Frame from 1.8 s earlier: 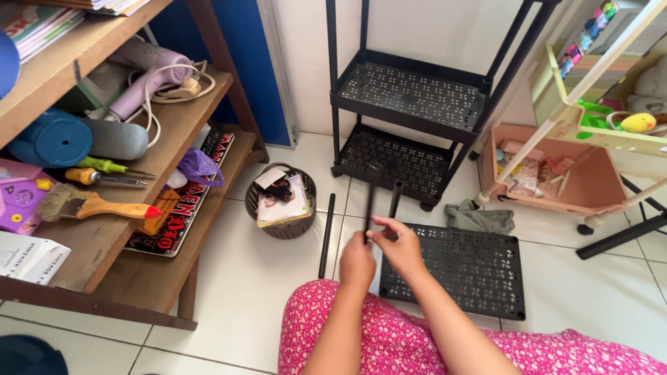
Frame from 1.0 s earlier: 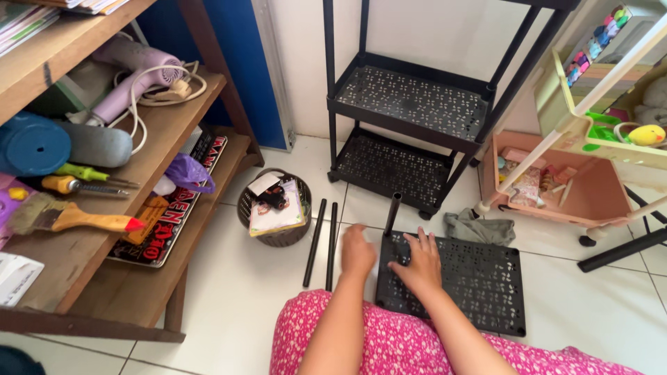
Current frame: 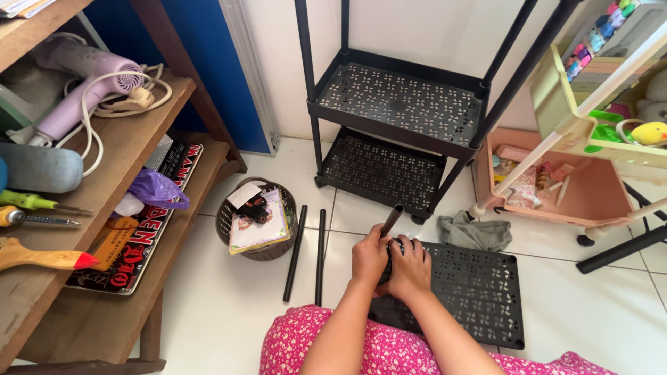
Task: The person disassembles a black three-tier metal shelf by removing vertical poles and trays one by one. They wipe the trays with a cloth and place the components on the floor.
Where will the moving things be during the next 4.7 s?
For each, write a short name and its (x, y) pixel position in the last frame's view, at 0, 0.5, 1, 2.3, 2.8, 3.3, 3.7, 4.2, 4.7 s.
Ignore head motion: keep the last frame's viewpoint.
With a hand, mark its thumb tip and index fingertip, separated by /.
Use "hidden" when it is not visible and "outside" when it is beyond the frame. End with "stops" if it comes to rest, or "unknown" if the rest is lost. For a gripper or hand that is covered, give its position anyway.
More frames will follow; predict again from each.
black perforated tray: (448, 294) (465, 308) (498, 323) (524, 346) (526, 334) (522, 332) (518, 336) (525, 329) (518, 316)
black pole: (388, 228) (408, 272) (396, 314) hidden (390, 358) (389, 362) (388, 365) (351, 273) (322, 246)
left hand: (389, 235)/(385, 225) (404, 256)/(410, 244) (404, 267)/(415, 252) (421, 276)/(407, 276) (417, 272)/(414, 285) (418, 274)/(406, 278) (399, 275)/(401, 292) (350, 221)/(341, 211) (324, 253)/(321, 237)
right hand: (378, 295)/(390, 238) (405, 263)/(407, 235) (425, 266)/(438, 238) (437, 286)/(445, 258) (438, 288)/(442, 258) (436, 285)/(441, 256) (435, 280)/(444, 251) (433, 274)/(440, 246) (432, 266)/(441, 238)

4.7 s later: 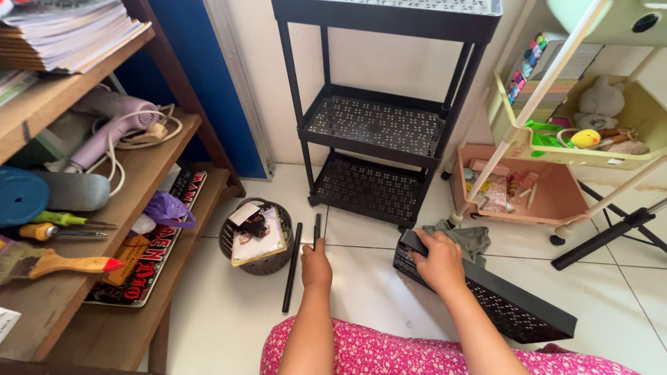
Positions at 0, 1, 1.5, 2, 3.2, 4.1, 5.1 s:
black perforated tray: (486, 292) (467, 279) (470, 278) (475, 279) (436, 284) (418, 277) (419, 237)
black pole: (317, 245) (312, 250) (310, 267) stops
gray cloth: (464, 242) (464, 242) (464, 242) (464, 242) (464, 242) (450, 221) (434, 256)
left hand: (320, 258)/(318, 244) (317, 261)/(316, 260) (409, 320)/(417, 321) (400, 316)/(406, 311) (361, 265)/(360, 272) (353, 264)/(350, 258) (330, 167)/(332, 158)
right hand: (411, 255)/(417, 231) (407, 252)/(412, 229) (411, 252)/(416, 229) (412, 255)/(417, 232) (369, 295)/(374, 269) (456, 241)/(463, 222) (392, 156)/(390, 128)

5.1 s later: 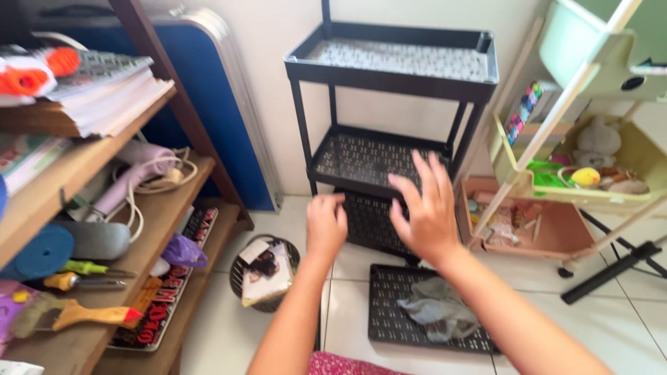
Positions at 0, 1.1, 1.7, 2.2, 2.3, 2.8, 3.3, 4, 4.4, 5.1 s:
black pole: (325, 11) (325, 11) outside outside outside outside outside (276, 8) outside (325, 281)
black three-tier shelf cart: (377, 161) (375, 184) (360, 205) (352, 208) (352, 208) (355, 211) (353, 210) (367, 197) (371, 184) (376, 170)
left hand: (340, 208)/(341, 200) (296, 11)/outside (280, 13)/(279, 5) (288, 10)/(266, 5) (286, 8)/outside outside (281, 1)/outside (279, 80)/(258, 65) (266, 2)/(248, 14) (320, 299)/(312, 297)
right hand: (399, 204)/(396, 181) (365, 126)/(362, 107) (300, 74)/(328, 21) (284, 138)/(297, 69) (286, 139)/(297, 71) (283, 141)/(298, 74) (278, 145)/(297, 75) (316, 93)/(338, 72) (367, 119)/(374, 106) (371, 151)/(366, 107)

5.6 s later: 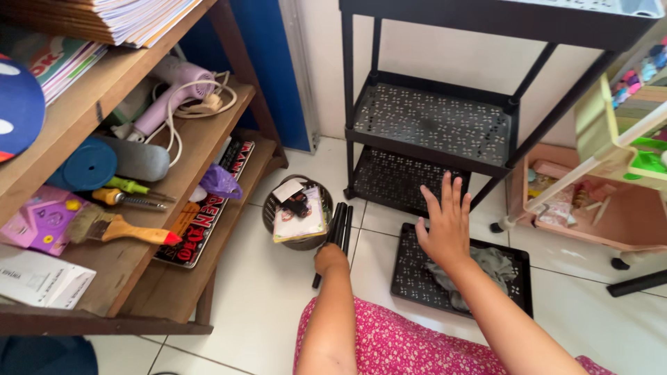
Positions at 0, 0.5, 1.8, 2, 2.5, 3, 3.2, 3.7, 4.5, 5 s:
black pole: (337, 231) (358, 241) (387, 228) stops
left hand: (332, 250)/(329, 251) (351, 252)/(349, 246) (431, 211)/(432, 203) (487, 150)/(491, 141) (523, 147)/(530, 125) (532, 144)/(531, 131) (539, 141)/(533, 130) (555, 115)/(532, 141) (576, 121)/(557, 133) (575, 126)/(550, 157)
right hand: (422, 219)/(425, 186) (486, 213)/(500, 192) (503, 216)/(530, 197) (515, 166)/(535, 145) (495, 166)/(504, 149) (493, 170)/(507, 151) (499, 167)/(516, 146) (491, 175)/(490, 158) (494, 171)/(498, 156) (474, 184)/(481, 164)

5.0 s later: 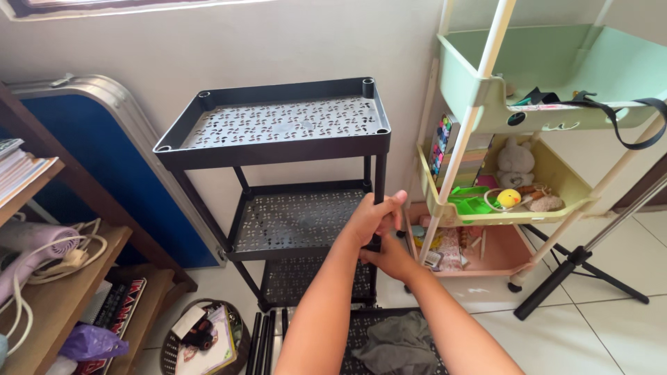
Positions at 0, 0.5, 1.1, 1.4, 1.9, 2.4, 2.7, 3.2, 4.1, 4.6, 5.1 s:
black three-tier shelf cart: (302, 221) (302, 214) (303, 212) (300, 211) (300, 204) (308, 209) (303, 208) stops
left hand: (402, 194)/(396, 222) (386, 180)/(388, 191) (387, 196)/(389, 200) (378, 193)/(380, 200) (376, 190)/(380, 197) (400, 194)/(395, 216) (388, 186)/(390, 191) (396, 187)/(391, 198) (220, 215)/(205, 200) (241, 199)/(245, 191) (227, 178)/(242, 203)
right hand: (358, 254)/(362, 232) (354, 251)/(363, 236) (356, 253)/(363, 235) (352, 253)/(361, 233) (343, 241)/(359, 209) (363, 236)/(371, 216) (356, 232)/(361, 231) (364, 236)/(365, 223) (263, 268)/(256, 236) (249, 257)/(254, 239) (256, 250)/(254, 239)

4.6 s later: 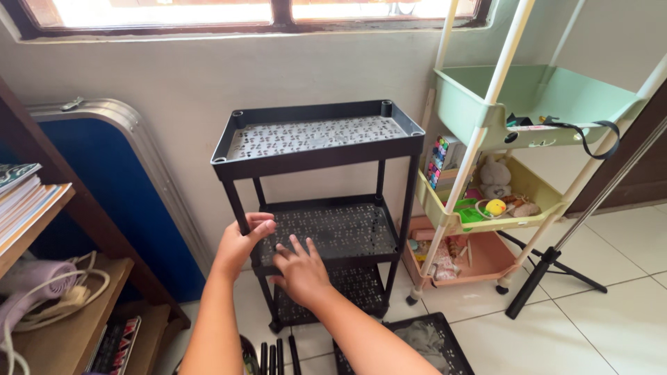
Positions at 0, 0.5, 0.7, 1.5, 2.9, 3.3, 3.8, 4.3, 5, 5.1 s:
left hand: (268, 223)/(269, 216) (255, 203)/(269, 227) (249, 200)/(263, 223) (261, 213)/(265, 242) (290, 212)/(286, 200) (260, 183)/(236, 180) (261, 194)/(260, 195) (262, 191)/(258, 189) (301, 195)/(276, 178) (332, 195)/(319, 177)
right hand: (274, 281)/(277, 264) (279, 274)/(277, 263) (279, 275)/(275, 260) (278, 273)/(276, 264) (287, 271)/(286, 245) (302, 283)/(283, 258) (311, 282)/(286, 261) (314, 283)/(287, 262) (417, 253)/(423, 248) (449, 242)/(449, 234)

